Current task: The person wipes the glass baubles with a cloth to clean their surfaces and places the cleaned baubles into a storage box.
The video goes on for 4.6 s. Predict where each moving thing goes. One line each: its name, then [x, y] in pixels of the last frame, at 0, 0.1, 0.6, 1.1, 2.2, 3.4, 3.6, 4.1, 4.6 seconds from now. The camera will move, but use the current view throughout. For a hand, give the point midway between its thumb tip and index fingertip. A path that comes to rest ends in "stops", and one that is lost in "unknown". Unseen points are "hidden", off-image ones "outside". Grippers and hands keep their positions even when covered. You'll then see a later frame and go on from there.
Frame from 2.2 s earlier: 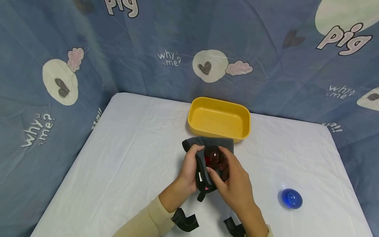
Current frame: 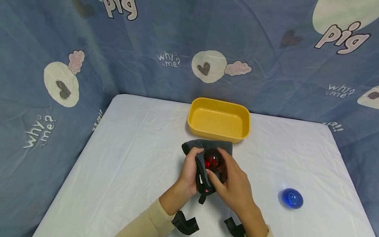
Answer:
red glass ball: [213, 159] [213, 160] [214, 160] [212, 159] [212, 160] [213, 162] [215, 163] [214, 164] [215, 166]

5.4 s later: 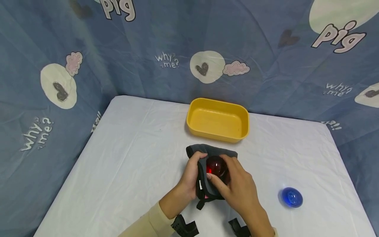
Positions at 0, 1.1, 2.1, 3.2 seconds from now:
red glass ball: [216, 167] [215, 166] [215, 165] [231, 145]
folded dark grey cloth: [210, 171] [209, 171] [209, 171] [203, 166]
left hand: [206, 155] [205, 155] [205, 155] [194, 151]
right hand: [207, 166] [207, 165] [206, 165] [228, 140]

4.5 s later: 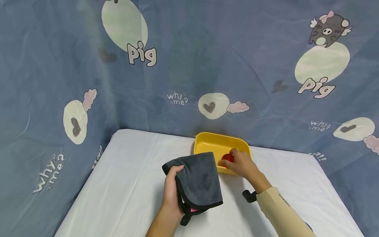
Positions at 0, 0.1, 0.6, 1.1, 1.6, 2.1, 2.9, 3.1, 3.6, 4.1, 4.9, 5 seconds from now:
blue glass ball: hidden hidden hidden [308, 222] [308, 222] [308, 222] [308, 222] [304, 220] [300, 220] [252, 184] [216, 180] [220, 179]
folded dark grey cloth: [197, 181] [197, 181] [200, 183] [201, 181] [203, 181] [203, 181] [207, 180] [208, 180] [208, 182] [206, 182] [205, 189] [206, 189]
left hand: [182, 163] [182, 163] [185, 163] [187, 163] [188, 163] [188, 163] [192, 163] [193, 163] [194, 164] [192, 163] [193, 168] [195, 169]
right hand: [220, 158] [220, 159] [219, 161] [219, 161] [222, 159] [242, 156] [292, 214] [292, 217] [287, 217] [242, 181] [200, 178] [201, 179]

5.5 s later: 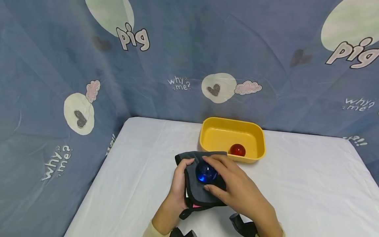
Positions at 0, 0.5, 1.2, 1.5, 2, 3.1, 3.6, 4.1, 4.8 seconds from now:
blue glass ball: [207, 172] [206, 174] [209, 177] [204, 174] [199, 182] [195, 184] [207, 181] stops
folded dark grey cloth: [203, 179] [204, 181] [207, 182] [204, 181] [206, 182] [206, 183] [211, 183] stops
left hand: [195, 159] [196, 160] [200, 163] [199, 161] [199, 161] [201, 162] [204, 162] stops

